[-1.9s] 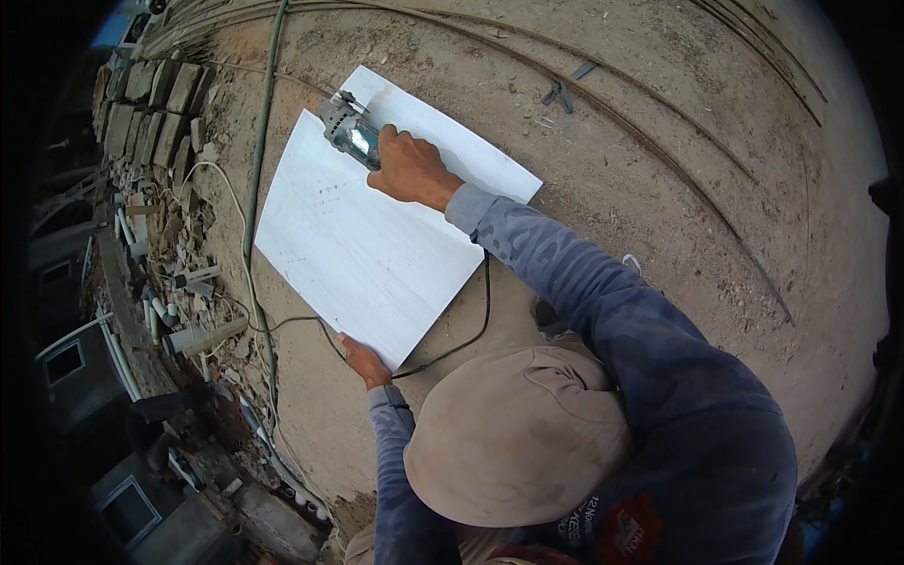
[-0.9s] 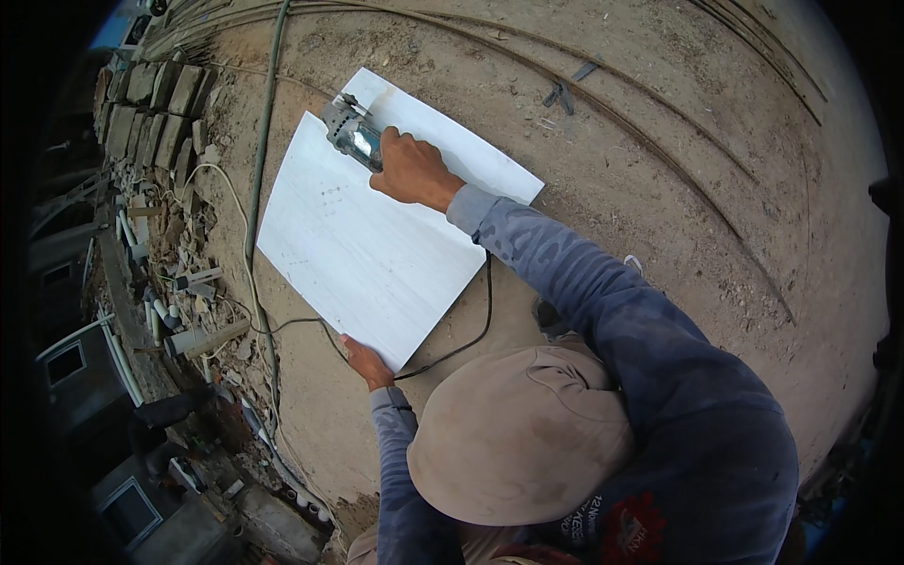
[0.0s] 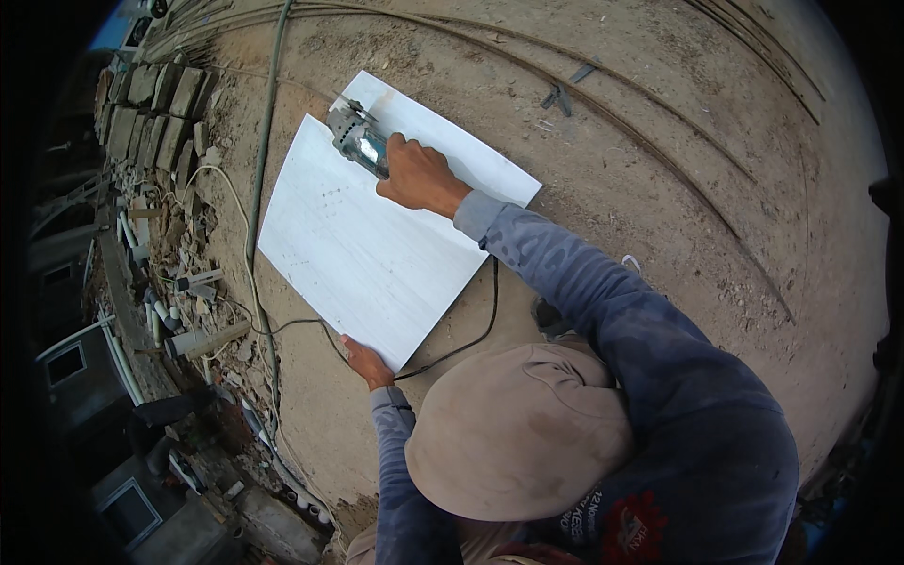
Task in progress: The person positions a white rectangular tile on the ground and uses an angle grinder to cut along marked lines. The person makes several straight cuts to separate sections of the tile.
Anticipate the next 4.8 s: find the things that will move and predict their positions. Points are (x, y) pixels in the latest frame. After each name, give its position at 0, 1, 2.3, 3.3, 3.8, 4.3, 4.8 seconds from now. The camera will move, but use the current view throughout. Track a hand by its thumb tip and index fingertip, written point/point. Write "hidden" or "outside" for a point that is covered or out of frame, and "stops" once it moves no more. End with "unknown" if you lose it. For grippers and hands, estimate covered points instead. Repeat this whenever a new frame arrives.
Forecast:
teal and silver angle grinder: (363, 141) (376, 157) (395, 165) (410, 175) (416, 180) (425, 187) (433, 194)
right hand: (391, 181)/(403, 156) (405, 200)/(418, 173) (426, 209)/(438, 179) (443, 221)/(454, 193) (452, 229)/(463, 199) (460, 235)/(472, 205) (471, 242)/(481, 213)

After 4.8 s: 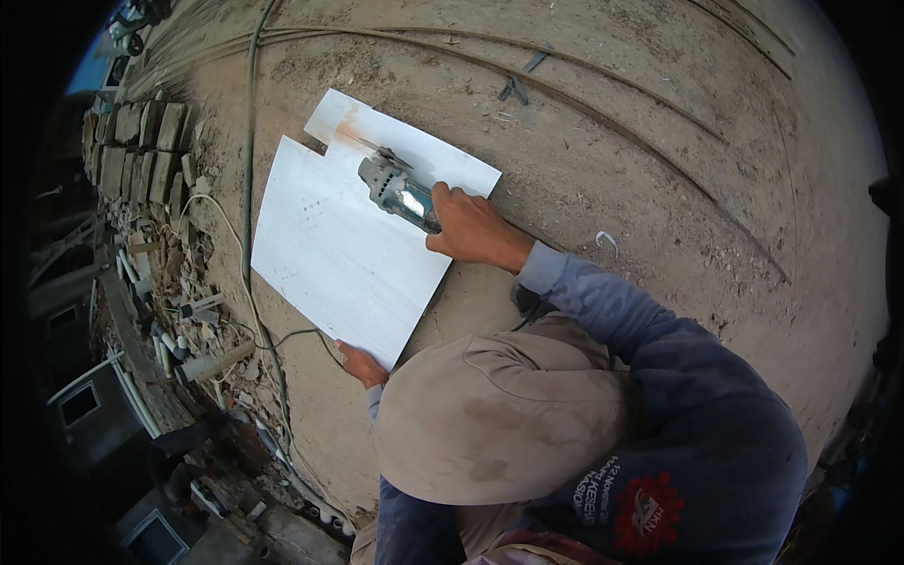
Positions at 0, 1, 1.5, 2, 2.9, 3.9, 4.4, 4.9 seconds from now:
teal and silver angle grinder: (401, 195) (423, 207) (432, 212) (440, 218) (459, 228) (483, 243) (488, 246) (470, 235)
right hand: (441, 236)/(449, 208) (463, 248)/(472, 220) (470, 254)/(482, 227) (478, 261)/(490, 232) (495, 276)/(507, 241) (520, 289)/(530, 252) (525, 292)/(533, 256) (510, 278)/(518, 246)

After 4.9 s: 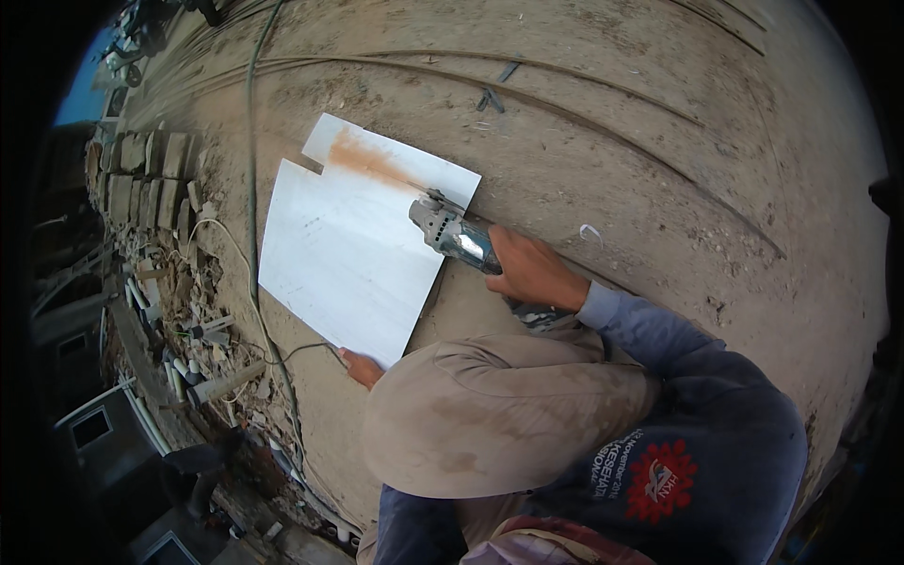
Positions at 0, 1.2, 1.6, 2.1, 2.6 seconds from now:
teal and silver angle grinder: (456, 236) (406, 211) (394, 206) (378, 197) (363, 191)
right hand: (497, 274)/(502, 243) (445, 244)/(450, 216) (432, 240)/(437, 207) (415, 232)/(421, 206) (397, 223)/(404, 196)

